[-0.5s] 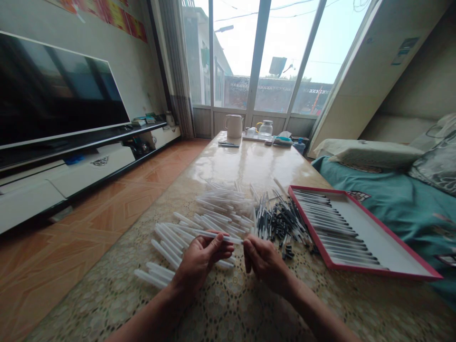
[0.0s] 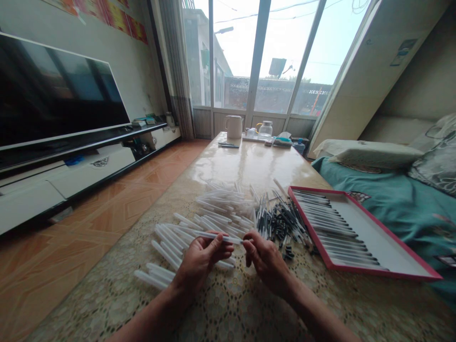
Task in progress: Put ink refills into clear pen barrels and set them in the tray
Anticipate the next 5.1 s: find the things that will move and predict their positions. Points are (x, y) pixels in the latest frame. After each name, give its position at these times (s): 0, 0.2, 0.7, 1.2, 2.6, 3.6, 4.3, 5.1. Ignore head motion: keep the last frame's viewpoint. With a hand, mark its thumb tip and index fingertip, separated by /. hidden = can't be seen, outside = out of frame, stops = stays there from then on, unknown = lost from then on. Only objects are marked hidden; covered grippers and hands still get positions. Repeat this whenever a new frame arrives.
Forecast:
clear pen with black tip: (218, 237) (218, 237) (218, 237) (219, 238) (269, 212) (238, 240) (234, 242) (233, 244)
left hand: (226, 236)/(227, 237) (226, 236)/(227, 238) (226, 237)/(227, 238) (227, 239)/(229, 240) (254, 232)/(257, 235) (218, 231)/(215, 236) (221, 233)/(216, 237) (225, 239)/(221, 242)
right hand: (245, 244)/(244, 251) (246, 243)/(246, 255) (245, 243)/(245, 253) (244, 242)/(245, 255) (274, 223)/(268, 223) (252, 248)/(254, 253) (250, 248)/(251, 252) (244, 250)/(249, 260)

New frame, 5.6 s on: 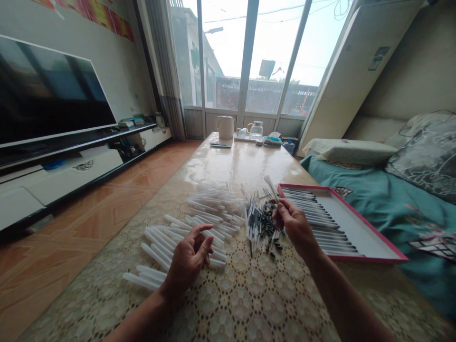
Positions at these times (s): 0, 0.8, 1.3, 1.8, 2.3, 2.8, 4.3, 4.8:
clear pen with black tip: (276, 196) (320, 226) hidden hidden hidden hidden hidden hidden
small black pen tip: hidden hidden hidden hidden hidden hidden (276, 238) (252, 231)
left hand: (214, 238)/(214, 227) (211, 237)/(212, 231) (207, 238)/(209, 236) (207, 238)/(208, 240) (209, 234)/(212, 234) (205, 232)/(208, 234) (201, 235)/(202, 233) (206, 235)/(204, 232)
right hand: (275, 203)/(270, 205) (328, 227)/(324, 224) (276, 225)/(274, 225) (224, 243)/(226, 242) (244, 231)/(244, 235) (267, 217)/(268, 219) (281, 240)/(277, 240) (254, 236)/(252, 232)

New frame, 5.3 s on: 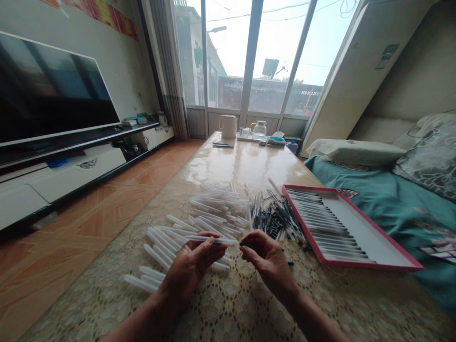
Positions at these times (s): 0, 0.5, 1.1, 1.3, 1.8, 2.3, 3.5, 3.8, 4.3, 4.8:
left hand: (215, 240)/(216, 237) (216, 239)/(217, 237) (217, 240)/(220, 238) (218, 241)/(220, 239) (219, 242)/(221, 240) (219, 241)/(220, 239) (221, 243)/(221, 241) (220, 242)/(222, 241) (220, 242)/(221, 241) (222, 246)/(224, 245)
right hand: (241, 247)/(244, 245) (241, 249)/(244, 246) (241, 249)/(243, 247) (240, 249)/(243, 247) (242, 247)/(243, 259) (244, 245)/(243, 257) (242, 251)/(241, 256) (243, 250)/(243, 262) (243, 250)/(242, 259) (242, 248)/(244, 264)

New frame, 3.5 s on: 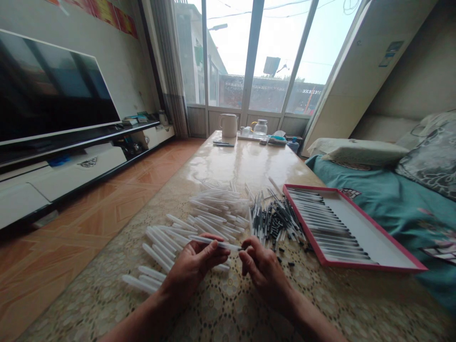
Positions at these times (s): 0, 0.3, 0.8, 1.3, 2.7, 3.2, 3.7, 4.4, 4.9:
clear pen barrel: (215, 243) (216, 244) (216, 243) (216, 245) (256, 222) (231, 250) (228, 253) (231, 258) (282, 199)
left hand: (220, 243)/(221, 241) (220, 243)/(221, 242) (219, 242)/(221, 242) (222, 246)/(224, 245) (233, 215)/(235, 216) (211, 240)/(207, 241) (217, 244)/(212, 247) (222, 250)/(220, 254) (223, 250)/(221, 238)
right hand: (241, 251)/(241, 256) (242, 251)/(243, 262) (243, 251)/(242, 260) (242, 249)/(244, 265) (261, 236)/(258, 233) (246, 258)/(244, 262) (243, 260)/(242, 265) (239, 263)/(245, 277) (285, 217)/(278, 218)

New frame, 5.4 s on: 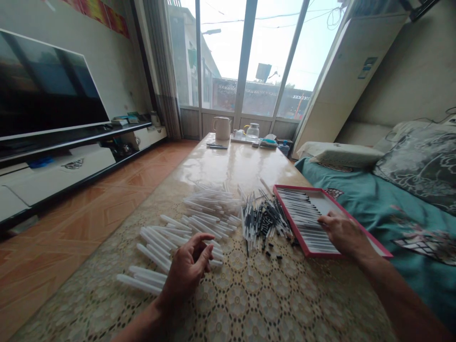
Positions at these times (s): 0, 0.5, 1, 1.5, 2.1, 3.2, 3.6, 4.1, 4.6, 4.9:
clear pen barrel: hidden hidden hidden hidden (208, 246) (205, 241) (204, 238) (195, 234) (205, 240) (201, 234)
black ink refill: hidden hidden hidden hidden hidden hidden (257, 215) (229, 233) (222, 242) hidden
bunch of clear pen barrels: (155, 256) (155, 256) (165, 273) (185, 243) (178, 227) stops
left hand: (214, 246)/(215, 239) (211, 243)/(213, 238) (156, 220)/(154, 212) (169, 223)/(168, 216) (204, 245)/(204, 248) (203, 236)/(203, 237) (201, 235)/(203, 236) (186, 231)/(189, 232) (206, 238)/(210, 240) (199, 236)/(203, 234)
right hand: (323, 224)/(318, 224) (316, 223)/(313, 223) (176, 313)/(173, 272) (174, 268)/(164, 255) (227, 244)/(213, 244) (253, 228)/(257, 228) (265, 223)/(265, 226) (244, 240)/(241, 240) (238, 247)/(231, 241) (261, 226)/(254, 223)

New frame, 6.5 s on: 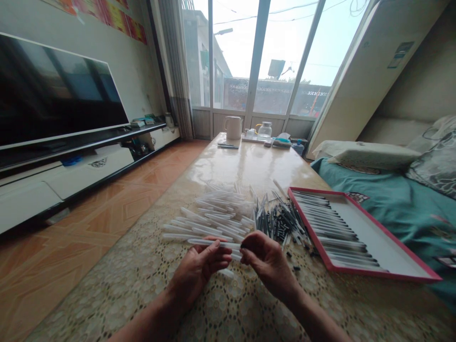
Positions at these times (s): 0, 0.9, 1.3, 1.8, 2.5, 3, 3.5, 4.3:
clear pen barrel: (215, 244) (216, 245) (215, 244) (217, 246) (216, 244) (217, 245) (218, 246) (239, 227)
right hand: (241, 251)/(243, 250) (245, 246)/(246, 261) (243, 249)/(243, 258) (245, 249)/(244, 261) (245, 249)/(243, 256) (245, 250)/(244, 266) (245, 251)/(245, 268) (253, 244)/(248, 244)

